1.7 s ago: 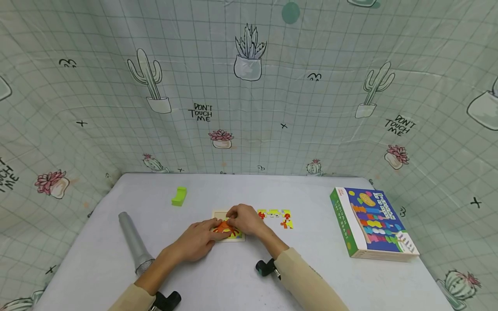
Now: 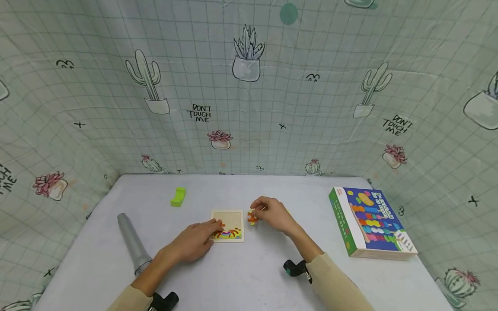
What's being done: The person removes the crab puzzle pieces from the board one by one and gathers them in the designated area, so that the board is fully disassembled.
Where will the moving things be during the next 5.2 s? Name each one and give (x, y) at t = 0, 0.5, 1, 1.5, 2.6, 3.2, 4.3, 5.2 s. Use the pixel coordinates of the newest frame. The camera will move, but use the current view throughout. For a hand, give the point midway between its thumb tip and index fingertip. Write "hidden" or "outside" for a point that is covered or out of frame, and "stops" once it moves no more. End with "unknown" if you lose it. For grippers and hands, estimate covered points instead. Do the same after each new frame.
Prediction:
orange crab-body center puzzle piece: (252, 218) (273, 223) stops
right hand: (254, 210) (275, 215) (276, 217) (275, 217) (275, 218) (267, 216) (223, 223) (222, 222)

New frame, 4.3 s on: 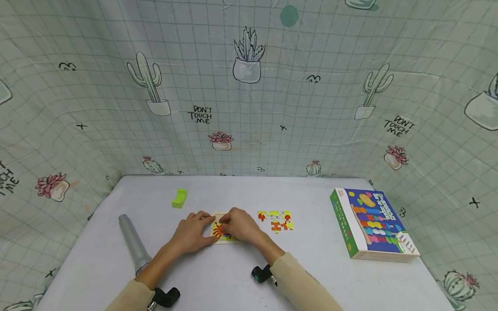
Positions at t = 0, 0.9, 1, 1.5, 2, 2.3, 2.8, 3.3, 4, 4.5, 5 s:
orange and yellow side-edge puzzle piece: (219, 226) (219, 226) (219, 226) (218, 226) (218, 226) (218, 226) (218, 227) (217, 225) (246, 224) (263, 227) (263, 227)
right hand: (223, 224) (223, 223) (223, 223) (222, 224) (222, 224) (222, 224) (223, 226) (221, 223) (251, 220) (267, 224) (266, 223)

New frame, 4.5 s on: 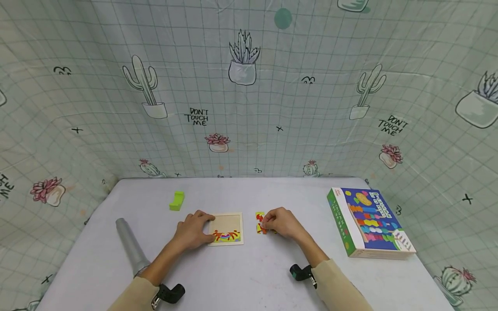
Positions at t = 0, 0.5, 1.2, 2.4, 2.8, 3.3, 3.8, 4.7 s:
right hand: (265, 224) (264, 223) (264, 223) (251, 227) (236, 233) stops

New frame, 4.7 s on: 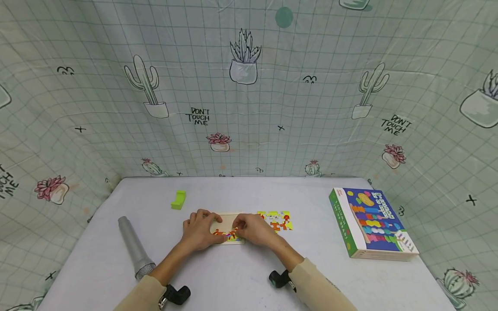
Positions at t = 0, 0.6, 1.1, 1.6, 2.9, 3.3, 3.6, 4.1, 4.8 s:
yellow corner puzzle piece with crab legs: (235, 235) (234, 235) (237, 235) (261, 234) (290, 236) stops
right hand: (238, 230) (238, 229) (240, 228) (261, 229) (291, 231) (290, 232) (290, 233) (287, 229) (237, 231)

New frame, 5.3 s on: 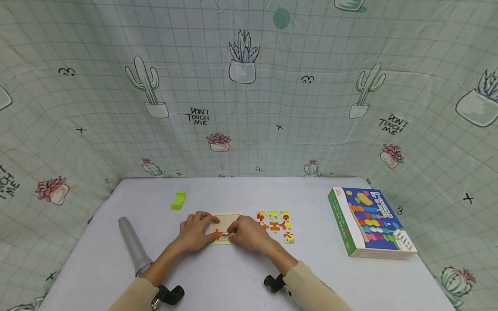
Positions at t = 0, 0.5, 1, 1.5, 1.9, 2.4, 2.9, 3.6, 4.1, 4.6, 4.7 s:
puzzle piece with purple and green patch: (225, 237) (225, 237) (224, 237) (229, 240) (255, 240) (274, 240) stops
right hand: (231, 235) (231, 234) (230, 233) (234, 236) (260, 235) (277, 234) (279, 233) (279, 233) (279, 233) (273, 230) (266, 230)

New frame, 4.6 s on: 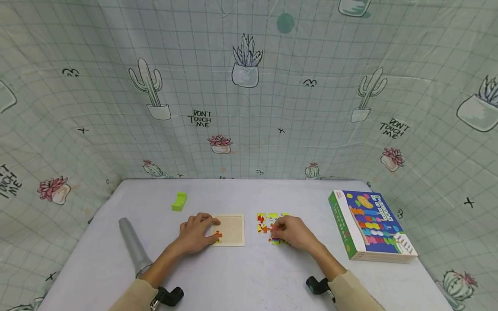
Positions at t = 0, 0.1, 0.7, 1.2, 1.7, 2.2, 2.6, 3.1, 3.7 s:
yellow corner puzzle piece with crab legs: (218, 237) (218, 237) (218, 237) (217, 236) (217, 236) (226, 236) (247, 237) (262, 240) (263, 240)
right hand: (274, 232) (267, 232) (224, 233) (221, 234) (220, 231) (229, 230) (250, 231) (264, 233) (264, 233)

